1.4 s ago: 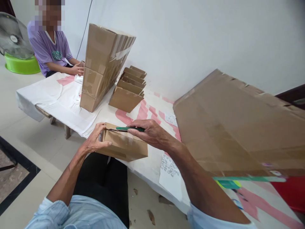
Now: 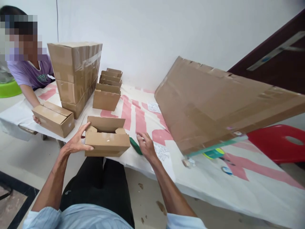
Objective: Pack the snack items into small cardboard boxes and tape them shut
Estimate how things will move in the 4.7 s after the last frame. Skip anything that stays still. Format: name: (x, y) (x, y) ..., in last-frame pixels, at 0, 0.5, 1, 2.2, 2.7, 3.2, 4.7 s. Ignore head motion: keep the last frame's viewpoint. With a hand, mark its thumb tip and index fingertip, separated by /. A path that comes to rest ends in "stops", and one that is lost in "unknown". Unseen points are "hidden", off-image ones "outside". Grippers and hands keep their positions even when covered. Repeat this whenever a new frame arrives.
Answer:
small brown cardboard box: (107, 140) (107, 137) (106, 137) (106, 136) (107, 136) (108, 140) (110, 135)
pink and white snack packet: hidden (106, 135) (106, 135) (106, 135) (104, 136) (104, 138) (112, 102)
left hand: (94, 148)/(91, 122) (93, 142)/(90, 119) (98, 145)/(92, 122) (84, 125)/(83, 116) (93, 137)/(86, 118) (94, 148)/(91, 119) (102, 94)/(100, 93)
right hand: (136, 135)/(133, 134) (122, 151)/(120, 151) (117, 136)/(116, 137) (121, 138)/(121, 138) (114, 139)/(111, 136) (112, 142)/(107, 135) (124, 102)/(116, 101)

